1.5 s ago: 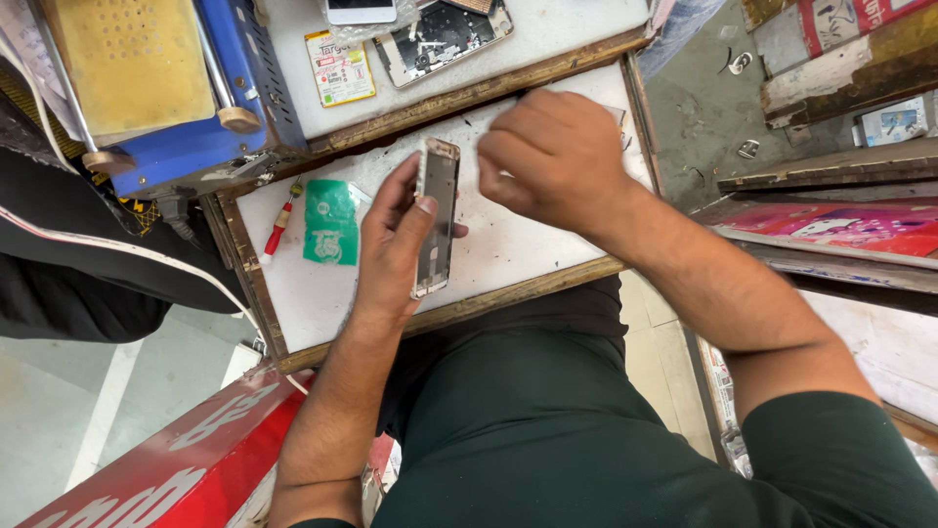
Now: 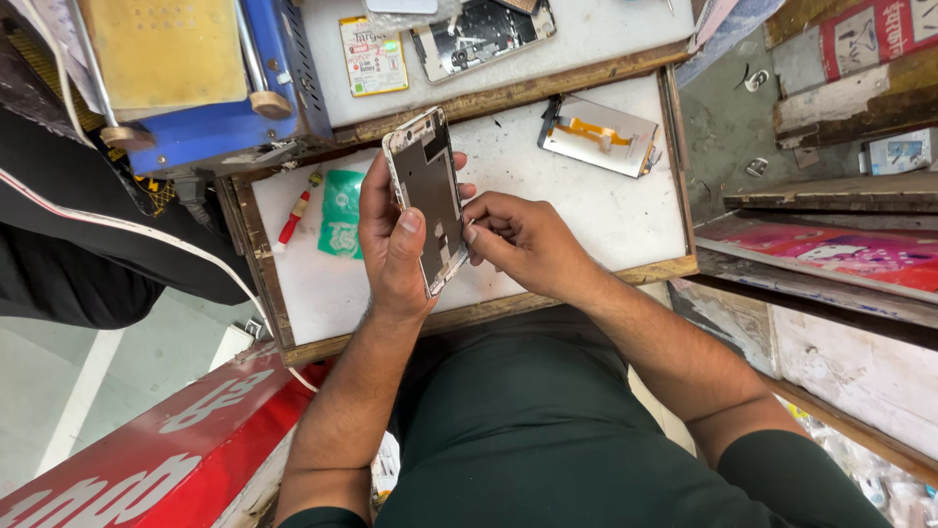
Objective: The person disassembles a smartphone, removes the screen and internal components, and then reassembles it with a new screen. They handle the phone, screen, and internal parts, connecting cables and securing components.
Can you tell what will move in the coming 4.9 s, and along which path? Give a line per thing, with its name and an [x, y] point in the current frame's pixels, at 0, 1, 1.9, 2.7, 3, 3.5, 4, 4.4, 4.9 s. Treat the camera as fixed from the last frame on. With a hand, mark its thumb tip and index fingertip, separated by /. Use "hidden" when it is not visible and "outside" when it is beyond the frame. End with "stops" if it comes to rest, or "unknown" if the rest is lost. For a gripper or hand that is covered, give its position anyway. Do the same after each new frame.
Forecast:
opened smartphone chassis: [428, 201] [450, 187] [416, 191] [415, 190] [424, 192] [418, 190] [429, 186] [408, 165] [382, 184]
left hand: [412, 215]/[401, 142] [459, 220]/[428, 157] [389, 193]/[386, 124] [395, 199]/[392, 133] [400, 200]/[402, 138] [399, 201]/[397, 139] [422, 205]/[406, 138] [417, 205]/[380, 139] [347, 188]/[352, 114]
right hand: [468, 230]/[462, 230] [469, 216]/[478, 207] [469, 239]/[467, 227] [468, 237]/[466, 227] [471, 223]/[469, 225] [468, 223]/[468, 223] [464, 230]/[462, 230] [463, 238]/[469, 236] [479, 252]/[470, 201]

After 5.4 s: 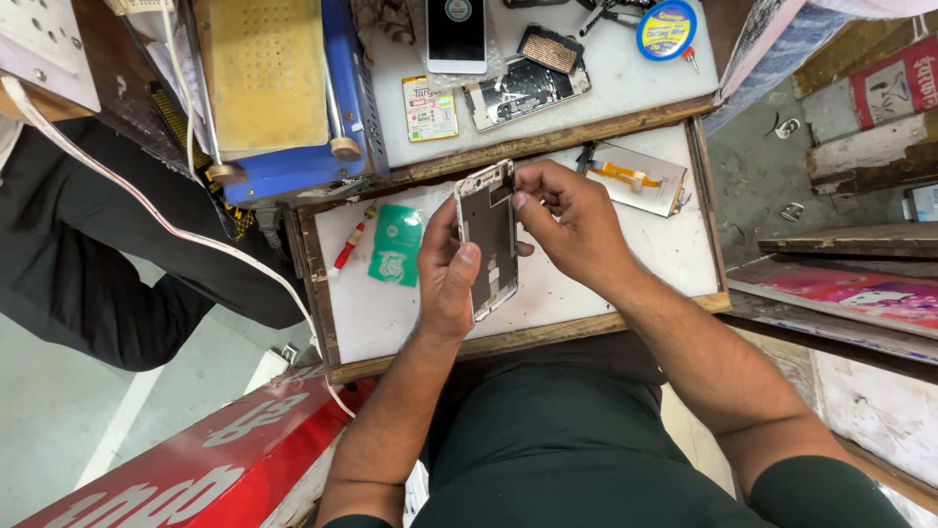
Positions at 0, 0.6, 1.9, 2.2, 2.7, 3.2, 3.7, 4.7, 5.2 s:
opened smartphone chassis: [488, 239] [494, 247] [503, 248] [507, 248] [516, 253] [517, 252] [528, 240] [478, 230] [484, 231]
left hand: [469, 247]/[471, 188] [478, 252]/[480, 193] [482, 254]/[482, 193] [488, 255]/[488, 194] [497, 262]/[498, 199] [497, 262]/[503, 201] [533, 269]/[531, 212] [451, 240]/[459, 177] [459, 242]/[462, 175]
right hand: [515, 199]/[506, 185] [520, 189]/[513, 195] [535, 228]/[529, 198] [538, 206]/[532, 201] [546, 199]/[535, 183] [555, 190]/[539, 188] [559, 197]/[560, 196] [519, 265]/[517, 268] [529, 256]/[526, 267]

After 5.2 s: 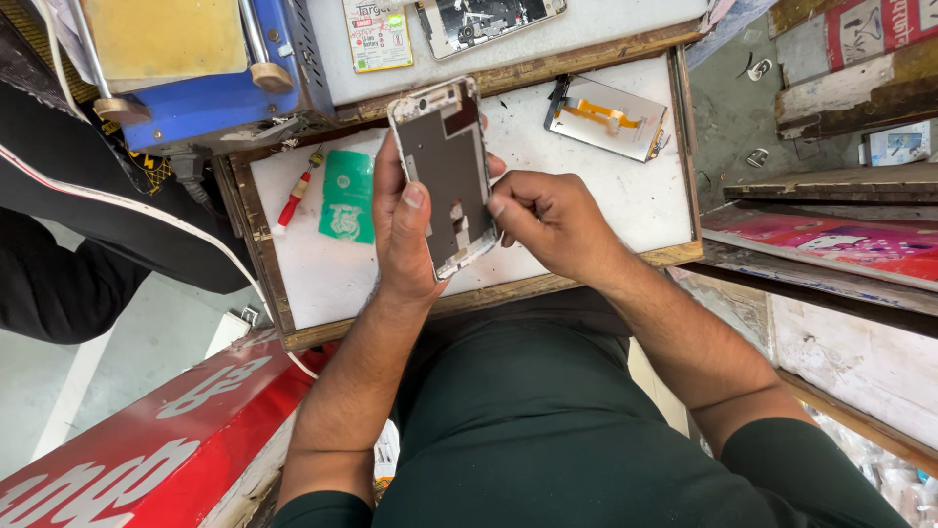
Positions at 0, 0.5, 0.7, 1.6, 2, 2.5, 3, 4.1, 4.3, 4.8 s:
opened smartphone chassis: [446, 177] [466, 189] [474, 195] [478, 189] [481, 188] [461, 177] [512, 191] [570, 141] [558, 150] [571, 148]
left hand: [417, 191]/[418, 112] [448, 205]/[444, 128] [456, 208]/[450, 132] [464, 206]/[456, 135] [464, 207]/[454, 135] [441, 190]/[430, 119] [474, 177]/[506, 141] [502, 173]/[502, 156] [510, 147]/[498, 158] [520, 151]/[508, 162]
right hand: [496, 205]/[494, 218] [525, 149]/[521, 143] [507, 151]/[501, 149] [511, 165]/[499, 146] [510, 171]/[500, 146] [500, 202]/[490, 129] [529, 154]/[487, 106] [602, 98]/[580, 45] [584, 109]/[565, 56] [604, 105]/[579, 50]

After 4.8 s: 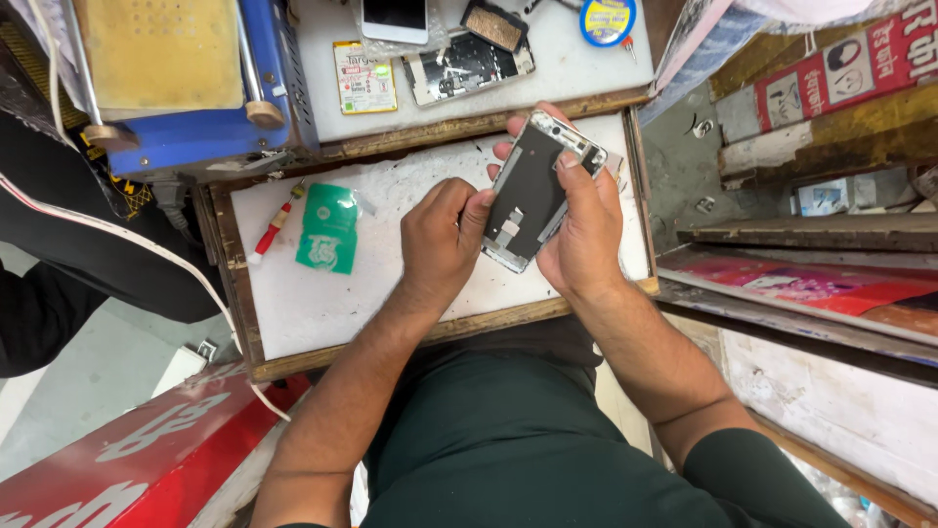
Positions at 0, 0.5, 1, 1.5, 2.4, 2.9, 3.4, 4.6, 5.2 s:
opened smartphone chassis: [538, 191] [545, 183] [552, 183] [560, 179] [590, 159] [580, 167] [580, 172] [445, 215] [445, 227]
left hand: [492, 192]/[480, 202] [491, 199]/[485, 197] [492, 204]/[489, 198] [486, 213]/[479, 199] [465, 232]/[442, 228] [497, 214]/[497, 189] [486, 196]/[496, 180] [449, 224]/[454, 203] [547, 194]/[589, 147]
right hand: [567, 155]/[545, 107] [576, 149]/[555, 100] [582, 148]/[561, 99] [595, 146]/[576, 91] [622, 124]/[608, 64] [619, 142]/[614, 80] [613, 166]/[614, 98] [544, 187]/[530, 154] [600, 198]/[607, 164]

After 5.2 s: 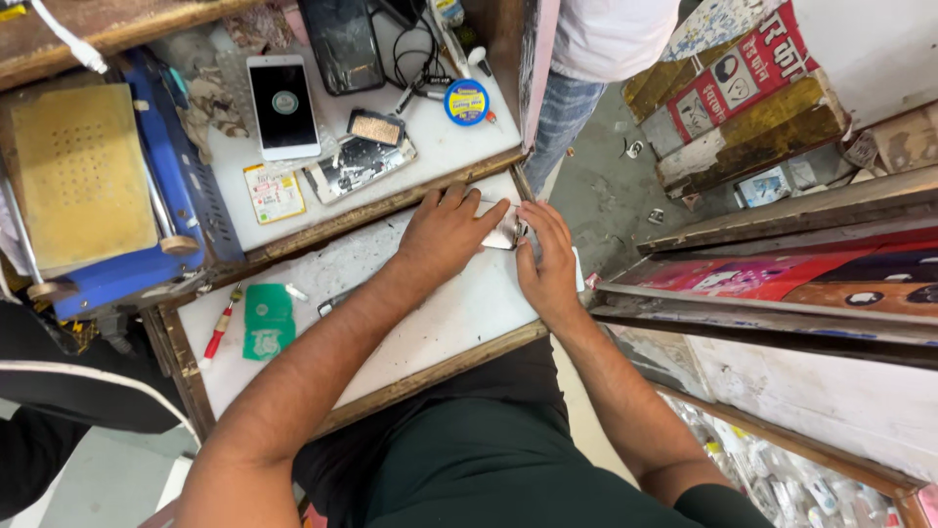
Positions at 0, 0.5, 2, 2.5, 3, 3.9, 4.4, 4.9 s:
new screen with pinkish backing and orange cable: hidden hidden hidden hidden hidden [446, 271] [428, 288] [372, 281]
bubble wrap sleeve: hidden hidden hidden hidden outside [443, 269] [429, 286] [448, 260]
left hand: [480, 246]/[505, 199] [323, 115]/[255, 65] unknown
right hand: [526, 240]/[521, 211] [519, 249]/[517, 217] [539, 236]/[522, 230] [537, 231]/[518, 226] [527, 243]/[512, 236] [439, 295]/[444, 222] [447, 299]/[414, 247] [473, 290]/[438, 219]

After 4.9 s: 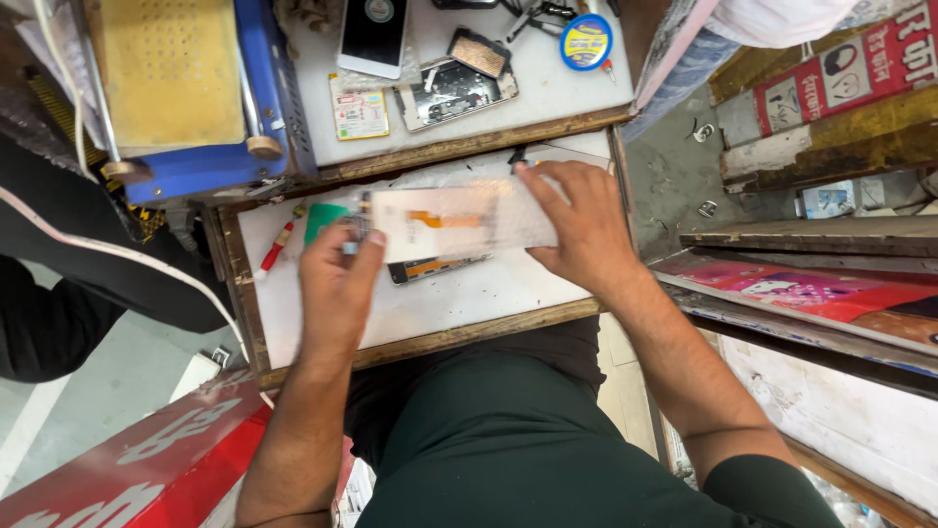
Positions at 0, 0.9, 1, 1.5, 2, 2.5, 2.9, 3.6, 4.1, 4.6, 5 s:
opened smartphone chassis: [435, 252] [435, 252] [435, 252] [435, 252] [435, 252] [435, 252] [435, 252] [435, 252] [435, 252] [463, 235] [485, 219]
new screen with pinkish backing and orange cable: [432, 221] [539, 190] [547, 184] [563, 119] [567, 10] [563, 14] [563, 14] [561, 20] outside [539, 47] [396, 256]
bubble wrap sleeve: [520, 214] [568, 163] [575, 163] [593, 97] outside [586, 1] stops
left hand: [379, 236]/[381, 224] [423, 103]/[370, 43] [427, 131]/[377, 74] [419, 141]/[366, 85] [421, 91]/[359, 35] [436, 175]/[387, 119] [442, 174]/[396, 120] [575, 43]/outside [572, 41]/outside [544, 27]/[545, 1] [383, 244]/[399, 224]
right hand: [534, 250]/[522, 169] [564, 208]/[555, 198] [568, 203]/[557, 195] [585, 132]/[570, 128] [607, 19]/[581, 17] [600, 91]/[595, 72] [594, 115]/[592, 81] [516, 253]/[509, 228] [478, 263]/[474, 214] [492, 253]/[488, 195] [534, 215]/[536, 167]

